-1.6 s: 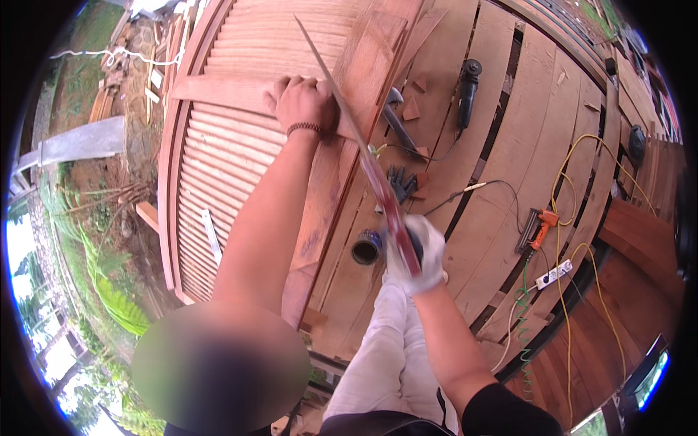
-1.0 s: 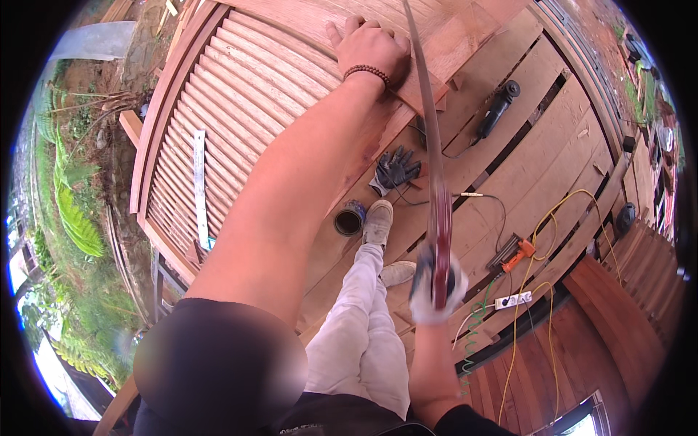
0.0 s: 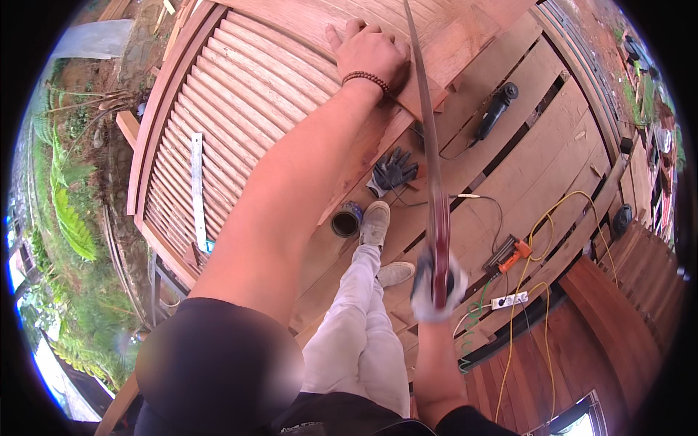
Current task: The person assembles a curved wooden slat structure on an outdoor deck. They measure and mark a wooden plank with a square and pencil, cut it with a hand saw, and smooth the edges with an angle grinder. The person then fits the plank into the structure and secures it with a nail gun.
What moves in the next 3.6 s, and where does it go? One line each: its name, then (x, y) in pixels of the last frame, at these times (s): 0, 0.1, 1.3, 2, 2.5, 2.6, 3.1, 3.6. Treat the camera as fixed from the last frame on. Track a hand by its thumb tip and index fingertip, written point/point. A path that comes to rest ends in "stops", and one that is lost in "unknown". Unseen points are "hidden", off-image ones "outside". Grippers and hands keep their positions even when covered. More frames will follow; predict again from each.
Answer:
hand saw with red-brown handle: (433, 158) (431, 93) (432, 85) (433, 154) (432, 82) (431, 137) (430, 212) (431, 184)
right hand: (422, 265)/(429, 256) (424, 188)/(433, 182) (423, 178)/(431, 171) (424, 257)/(435, 237) (428, 172)/(432, 172) (428, 228)/(431, 224) (439, 269)/(429, 254) (442, 261)/(437, 247)

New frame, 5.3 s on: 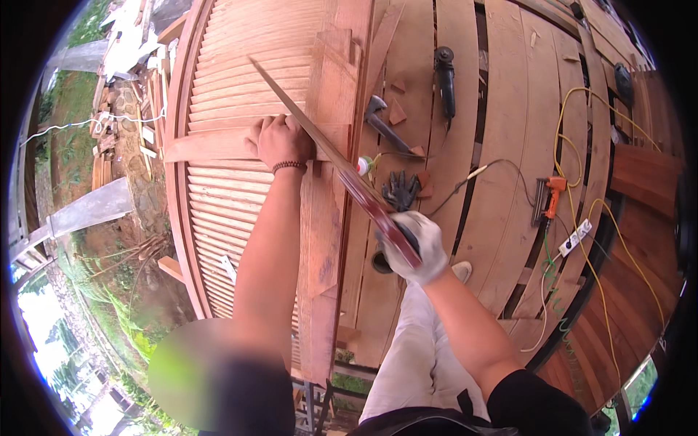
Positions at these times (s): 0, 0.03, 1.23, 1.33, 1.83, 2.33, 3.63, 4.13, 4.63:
hand saw with red-brown handle: (336, 158) (346, 179) (372, 212) (376, 210) (329, 150) (383, 222) (282, 82) (270, 95) (270, 95)
mitred wooden plank: (246, 143) (244, 146) (239, 143) (243, 140) (242, 139) (241, 142) (235, 241) (278, 361) (259, 341)
left hand: (292, 115)/(293, 122) (291, 115)/(292, 121) (283, 115)/(284, 120) (286, 110)/(287, 115) (285, 111)/(286, 116) (284, 115)/(286, 119) (308, 258)/(299, 273) (330, 361)/(326, 373) (306, 351)/(300, 359)
right hand: (393, 246)/(397, 234) (402, 263)/(407, 255) (418, 291)/(422, 283) (422, 293)/(426, 287) (403, 258)/(406, 248) (427, 301)/(435, 299) (376, 122)/(348, 104) (298, 243)/(273, 237) (312, 294)/(291, 276)

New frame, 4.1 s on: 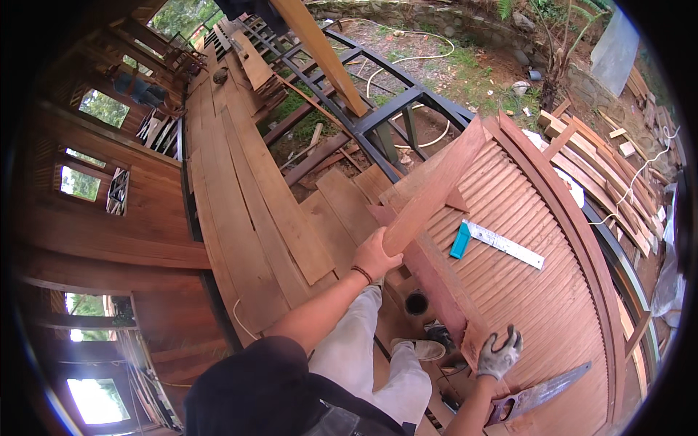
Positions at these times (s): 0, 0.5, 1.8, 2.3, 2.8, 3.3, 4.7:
mitred wooden plank: (434, 191) (452, 160) (454, 162) (449, 171) (456, 160) (458, 157) (445, 154)
left hand: (401, 255)/(387, 228) (412, 207)/(403, 180) (416, 208)/(413, 176) (416, 193)/(415, 172) (433, 196)/(424, 173) (430, 195)/(424, 169) (418, 185)/(415, 161)
right hand: (497, 338)/(515, 328) (458, 281)/(484, 283) (456, 284)/(482, 285) (459, 283)/(485, 283) (457, 282)/(483, 286) (453, 282)/(479, 286) (446, 276)/(474, 279)

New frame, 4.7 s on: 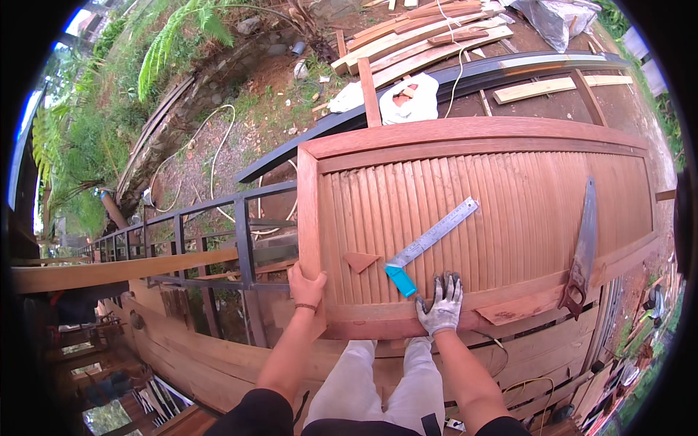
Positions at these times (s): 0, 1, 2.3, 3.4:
hand saw with red-brown handle: (583, 249) (589, 247) (578, 328) (588, 321)
mitred wooden plank: (310, 229) (495, 274) (550, 283) (553, 282)
left hand: (324, 277)/(300, 264) (444, 342)/(444, 315) (532, 301)/(545, 271) (533, 303)/(546, 273)
right hand: (421, 300)/(441, 276) (553, 290)/(570, 275) (533, 372)/(546, 360) (544, 368)/(558, 355)

